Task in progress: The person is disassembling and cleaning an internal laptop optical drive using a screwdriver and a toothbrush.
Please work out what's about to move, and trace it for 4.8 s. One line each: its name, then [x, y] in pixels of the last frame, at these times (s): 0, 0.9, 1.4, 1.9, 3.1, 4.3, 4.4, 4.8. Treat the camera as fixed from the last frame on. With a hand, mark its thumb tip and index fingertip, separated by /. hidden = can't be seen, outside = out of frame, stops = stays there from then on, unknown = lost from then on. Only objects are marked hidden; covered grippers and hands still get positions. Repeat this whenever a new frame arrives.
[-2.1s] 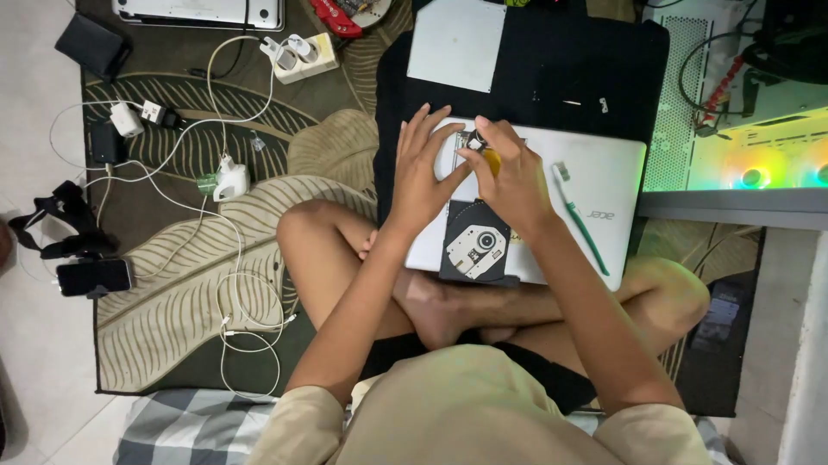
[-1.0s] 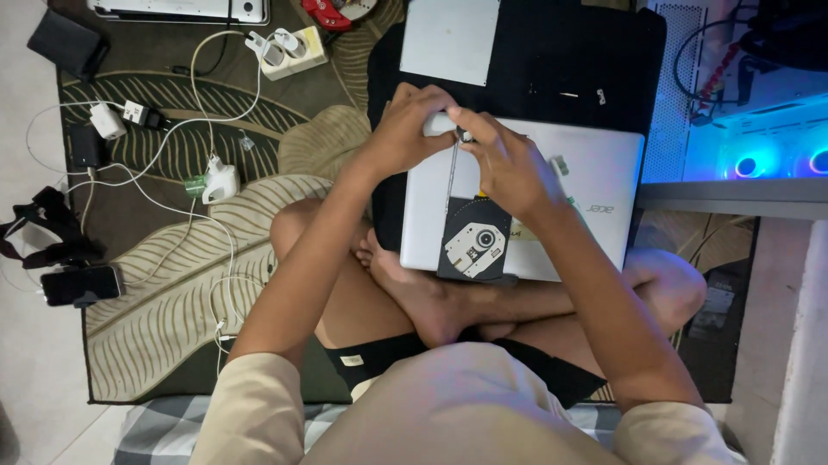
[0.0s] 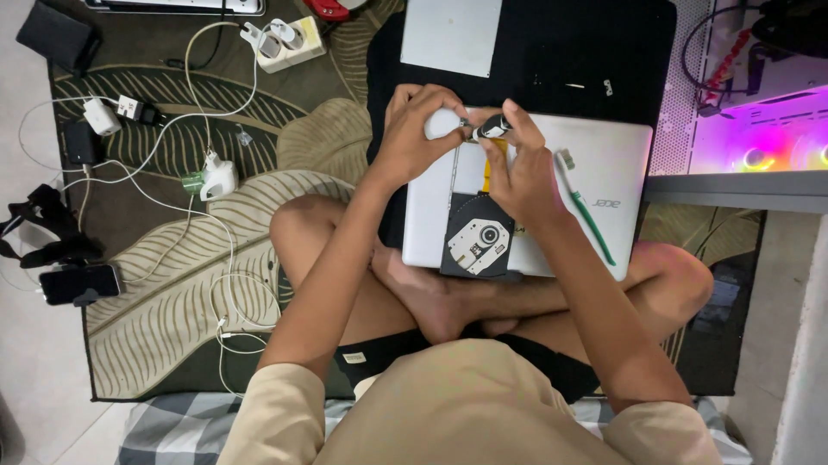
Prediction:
black and white screwdriver: [492, 128] [463, 155] [551, 142] [604, 160] [546, 169] stops
left hand: [463, 134]/[461, 118] [460, 135]/[460, 120] [459, 131]/[459, 118] [471, 147]/[460, 123] [468, 168]/[454, 142] [451, 147]/[452, 141] [455, 148]/[455, 142] [459, 141]/[459, 139]
right hand: [483, 139]/[508, 106] [459, 163]/[436, 153] [529, 152]/[600, 138] [598, 163]/[654, 130] [525, 172]/[595, 143] [516, 180]/[586, 141] stops

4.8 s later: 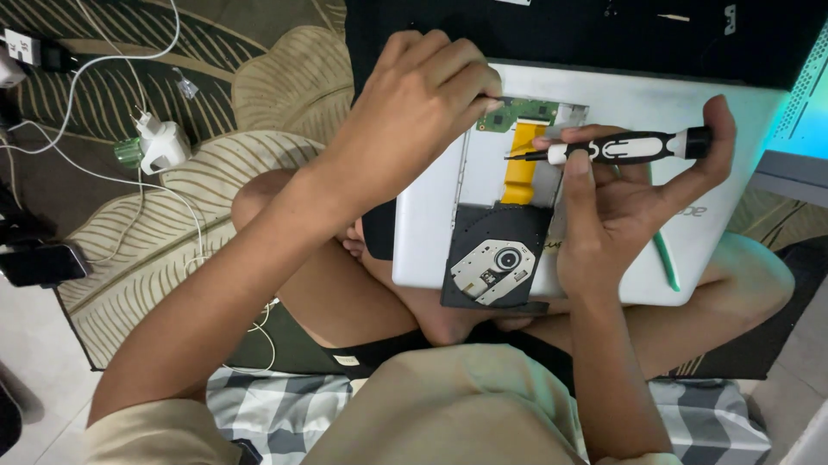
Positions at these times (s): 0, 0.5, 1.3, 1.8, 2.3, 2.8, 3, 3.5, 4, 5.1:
black and white screwdriver: [617, 147] [609, 144] [555, 117] [587, 81] [585, 83] [587, 85] [587, 85] [517, 123] [497, 117] [499, 109]
right hand: [572, 154]/[719, 111] [559, 143]/[710, 108] [527, 130]/[630, 99] [539, 97]/[685, 41] [541, 99]/[677, 45] [541, 102]/[681, 42] [542, 101]/[679, 47] [500, 124]/[543, 109] [484, 127]/[508, 90] [465, 111]/[515, 90]

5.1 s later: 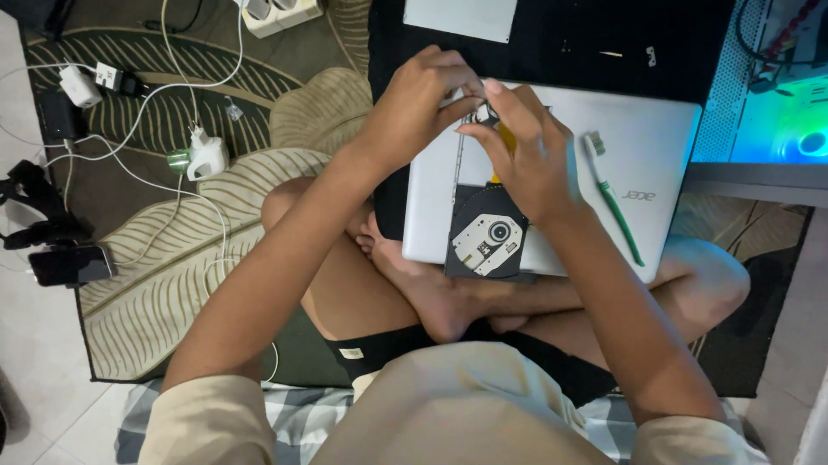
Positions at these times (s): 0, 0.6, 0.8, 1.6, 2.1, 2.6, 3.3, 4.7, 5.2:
black and white screwdriver: [486, 114] [487, 106] [479, 113] [490, 102] [488, 108] [490, 103] [496, 101] [628, 136] [638, 318]
left hand: [473, 105]/[472, 100] [470, 102]/[474, 94] [464, 105]/[472, 93] [474, 101]/[476, 92] [468, 104]/[477, 94] [469, 101]/[474, 88] [476, 100]/[480, 92] [477, 97]/[477, 94] [476, 113]/[484, 86]
right hand: [461, 122]/[496, 91] [477, 118]/[485, 73] [454, 138]/[469, 79] [486, 114]/[506, 70] [461, 115]/[495, 80] [489, 116]/[500, 72] [487, 115]/[513, 75] [565, 155]/[683, 102] [595, 317]/[669, 295]

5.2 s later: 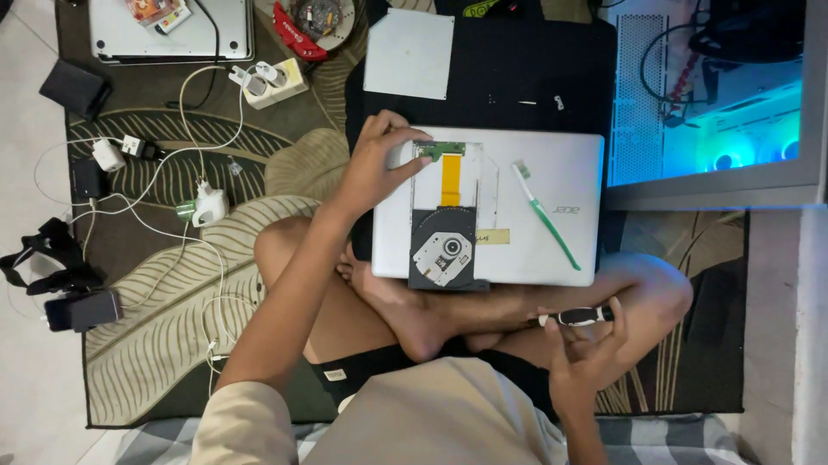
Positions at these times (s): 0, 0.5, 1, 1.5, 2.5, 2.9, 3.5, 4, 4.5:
black and white screwdriver: [576, 316] [573, 302] [562, 60] [538, 52] [527, 60] stops
green and white toothbrush: [545, 217] [545, 217] [545, 217] [545, 217] [452, 179] [470, 165] [445, 154] [437, 153] [457, 183]
left hand: [425, 162]/[428, 141] [425, 153]/[415, 139] [428, 186]/[410, 152] [425, 184]/[407, 150] stops
right hand: [551, 327]/[610, 299] [551, 314]/[621, 286] [566, 84]/[568, 58] [556, 80]/[566, 54] [489, 190]/[492, 175] [506, 186]/[503, 181] [482, 157]/[479, 157] [482, 153]/[479, 154] [499, 191]/[493, 184]

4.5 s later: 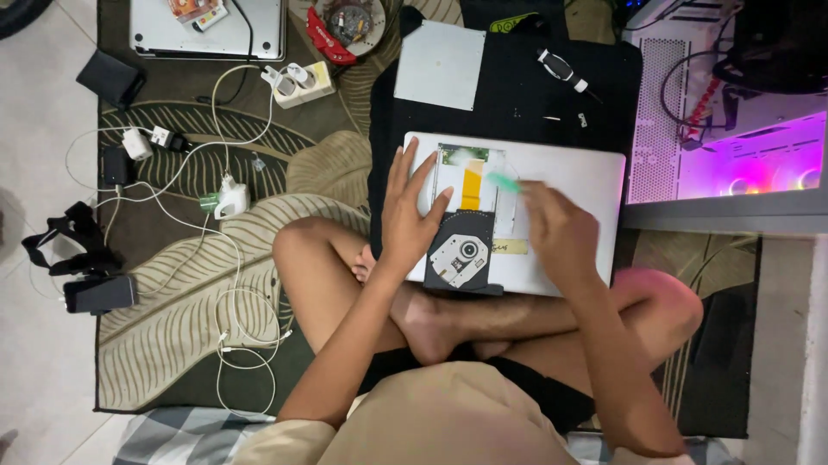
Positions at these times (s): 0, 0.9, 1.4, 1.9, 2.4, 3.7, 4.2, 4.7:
green and white toothbrush: [505, 183] [499, 192] [536, 185] [535, 185] [545, 210] [504, 172] [534, 168] [514, 162]
left hand: [451, 191]/[438, 152] [451, 191]/[437, 152] [451, 189]/[437, 151] [451, 188]/[437, 151] [453, 188]/[438, 151] [468, 216]/[440, 154] stops
right hand: [529, 198]/[523, 191] [522, 201]/[510, 195] [558, 202]/[547, 189] [559, 201]/[552, 195] [567, 229]/[558, 216] [530, 176]/[526, 172] [557, 176]/[552, 170] [532, 167]/[526, 162]

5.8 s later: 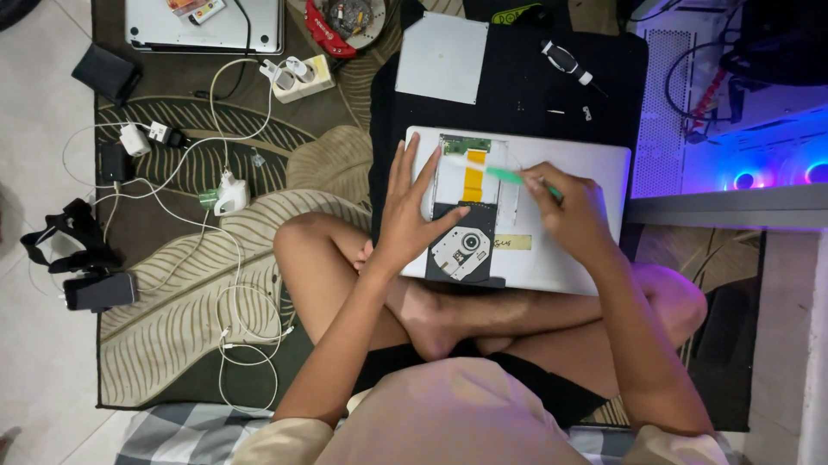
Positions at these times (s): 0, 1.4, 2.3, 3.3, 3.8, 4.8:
green and white toothbrush: [505, 174] [496, 198] [552, 232] [585, 208] stops
laptop optical drive: [468, 211] [470, 211] [472, 209] [480, 209] [480, 225] [517, 251]
left hand: [469, 210]/[441, 145] [470, 212]/[434, 143] [470, 209]/[439, 144] [472, 230]/[472, 132] [467, 228]/[452, 158] [497, 279]/[471, 214]
right hand: [533, 183]/[522, 182] [526, 195]/[515, 199] [580, 250]/[566, 237] [580, 241]/[597, 236] [493, 311]/[499, 284] [534, 321]/[558, 272]

